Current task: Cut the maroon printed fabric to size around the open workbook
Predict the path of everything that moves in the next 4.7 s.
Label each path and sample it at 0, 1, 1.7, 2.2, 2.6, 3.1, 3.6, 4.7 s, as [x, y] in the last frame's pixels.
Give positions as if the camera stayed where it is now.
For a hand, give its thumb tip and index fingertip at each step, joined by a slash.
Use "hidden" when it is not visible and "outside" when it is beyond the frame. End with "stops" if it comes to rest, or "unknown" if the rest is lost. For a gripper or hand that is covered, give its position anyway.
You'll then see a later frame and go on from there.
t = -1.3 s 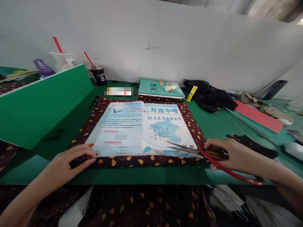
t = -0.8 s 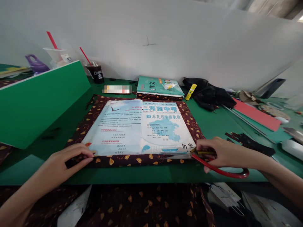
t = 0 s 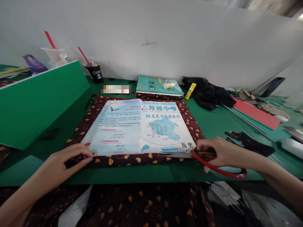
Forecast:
red-handled scissors: [199, 157] [199, 156] [220, 123] [197, 153] [192, 157] stops
right hand: [200, 173]/[203, 156] [199, 169]/[207, 158] [234, 131]/[203, 129] [201, 171]/[197, 155] [197, 174]/[195, 159] [196, 175]/[194, 158] [197, 177]/[196, 160] [195, 174]/[199, 162]

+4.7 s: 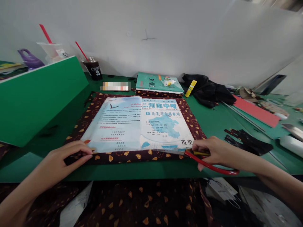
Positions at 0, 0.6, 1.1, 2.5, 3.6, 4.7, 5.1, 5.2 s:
red-handled scissors: [192, 155] [202, 138] [190, 152] [185, 155] [185, 150] [179, 153] [185, 145] [184, 149]
right hand: [194, 171]/[198, 158] [198, 152]/[197, 140] [197, 173]/[192, 155] [191, 173]/[193, 156] [195, 168]/[188, 152] [187, 172]/[186, 155] [192, 169]/[181, 145] [195, 171]/[184, 149]

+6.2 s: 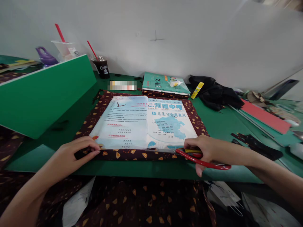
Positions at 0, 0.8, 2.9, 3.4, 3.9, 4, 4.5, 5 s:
red-handled scissors: [184, 154] [183, 153] [221, 130] stops
maroon printed fabric: [147, 155] [148, 155] [196, 139] stops
right hand: [194, 172]/[191, 156] [189, 170]/[191, 155] [230, 133]/[223, 130] [191, 113]/[185, 110] [183, 110]/[182, 104] [181, 111]/[179, 107] [182, 113]/[180, 109] [186, 112]/[184, 107]

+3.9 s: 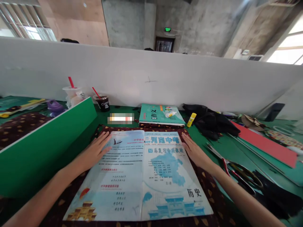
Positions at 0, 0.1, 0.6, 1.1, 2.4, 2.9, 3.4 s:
maroon printed fabric: [156, 224] [156, 224] [156, 224] [156, 224] [156, 224] [145, 210] [144, 199]
left hand: [111, 147]/[113, 136] [112, 148]/[114, 137] [114, 149]/[115, 139] [108, 146]/[110, 137] outside unknown

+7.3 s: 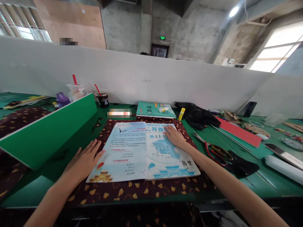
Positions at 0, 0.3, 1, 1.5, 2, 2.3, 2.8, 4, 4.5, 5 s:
right hand: [164, 134]/[164, 127] [165, 134]/[165, 127] [166, 134]/[166, 127] [150, 133]/[148, 128] [148, 135]/[144, 129] [147, 135]/[144, 129] [147, 134]/[144, 129] [173, 121]/[174, 121] [177, 121]/[178, 121] [179, 127]/[181, 127]

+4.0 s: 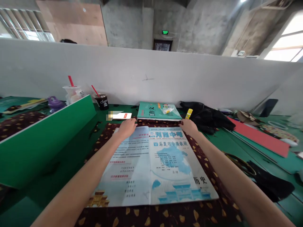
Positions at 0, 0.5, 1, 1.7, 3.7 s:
left hand: [138, 125]/[137, 122] [136, 126]/[134, 125] [134, 130]/[131, 129] [130, 128]/[127, 127] outside
right hand: [178, 124]/[180, 123] [183, 124]/[184, 123] [185, 130]/[187, 130] [189, 126]/[191, 127] [228, 218]/[218, 206]

